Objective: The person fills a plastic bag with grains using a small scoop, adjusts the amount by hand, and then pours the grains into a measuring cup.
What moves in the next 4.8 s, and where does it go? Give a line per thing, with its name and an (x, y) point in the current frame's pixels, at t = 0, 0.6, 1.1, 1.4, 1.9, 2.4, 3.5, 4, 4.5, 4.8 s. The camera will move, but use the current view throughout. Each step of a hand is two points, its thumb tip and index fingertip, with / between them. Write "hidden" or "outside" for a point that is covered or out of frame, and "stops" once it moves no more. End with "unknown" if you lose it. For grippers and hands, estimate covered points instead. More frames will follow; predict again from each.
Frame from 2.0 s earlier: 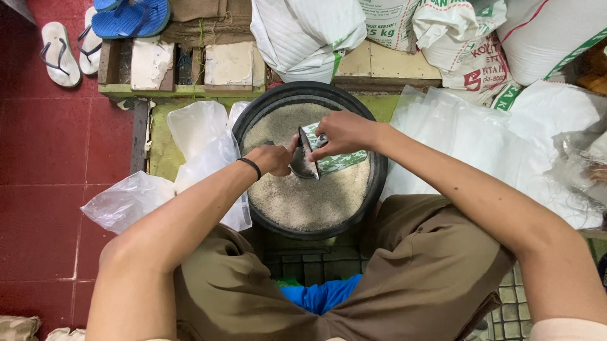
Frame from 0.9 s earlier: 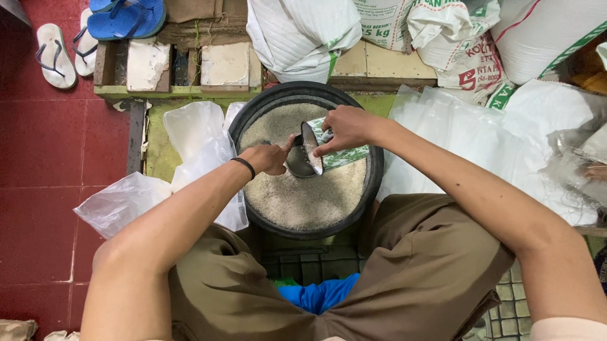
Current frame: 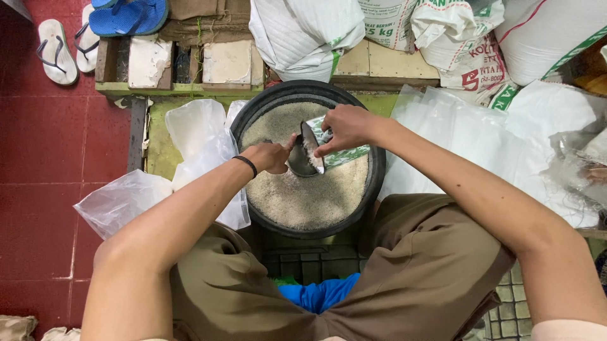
green and white foil pouch: (336, 143) (336, 142) (336, 141) (336, 140) (339, 138) (342, 137) (350, 137) stops
right hand: (315, 154)/(339, 143) (313, 154)/(330, 139) (310, 152)/(324, 133) (307, 151)/(326, 132) (311, 151)/(330, 132) (314, 147)/(339, 138) (318, 148)/(340, 131) (321, 150)/(345, 139) (325, 153)/(354, 142) (323, 156)/(349, 144)

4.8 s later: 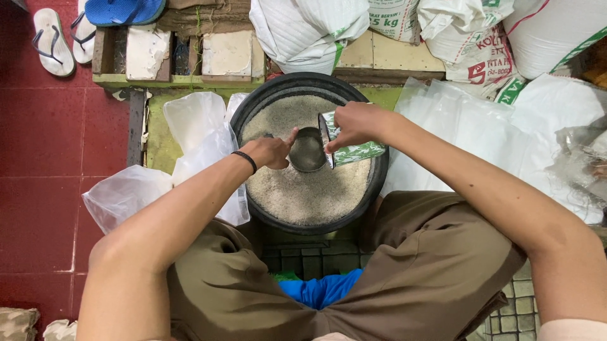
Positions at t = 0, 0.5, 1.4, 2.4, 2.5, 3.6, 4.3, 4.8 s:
green and white foil pouch: (353, 135) (352, 136) (353, 134) (349, 128) (348, 127) (338, 129) stops
right hand: (326, 151)/(352, 139) (325, 150)/(353, 138) (325, 152)/(352, 141) (321, 147)/(350, 137) (320, 146)/(348, 137) (312, 149)/(340, 139) stops

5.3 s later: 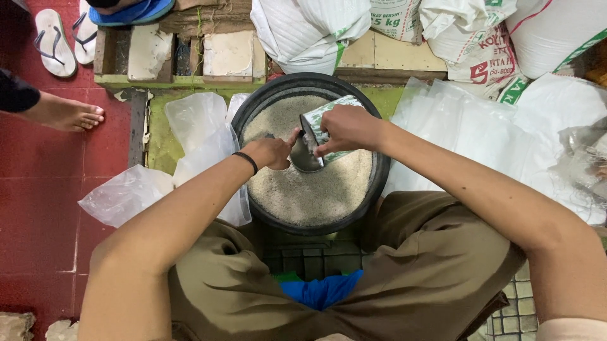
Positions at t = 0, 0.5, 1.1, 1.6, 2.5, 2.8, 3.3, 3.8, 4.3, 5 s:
green and white foil pouch: (335, 130) (334, 129) (336, 128) (333, 127) (340, 122) (346, 128) (349, 128) (347, 128) (345, 130) (338, 132)

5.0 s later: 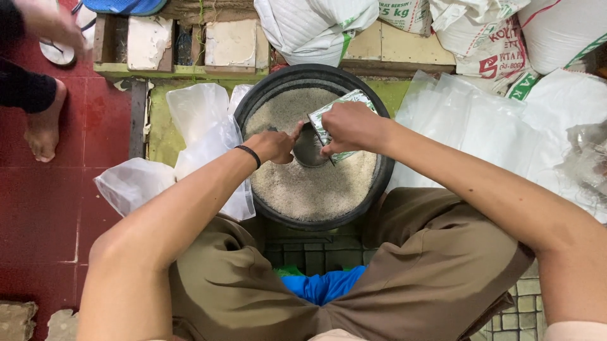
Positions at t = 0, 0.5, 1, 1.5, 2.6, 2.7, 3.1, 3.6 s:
right hand: (323, 155)/(339, 140) (315, 145)/(339, 135) (315, 146)/(342, 137) (314, 145)/(341, 134) (316, 143)/(342, 135) (318, 144)/(344, 135) (323, 150)/(346, 139) (321, 158)/(345, 147)

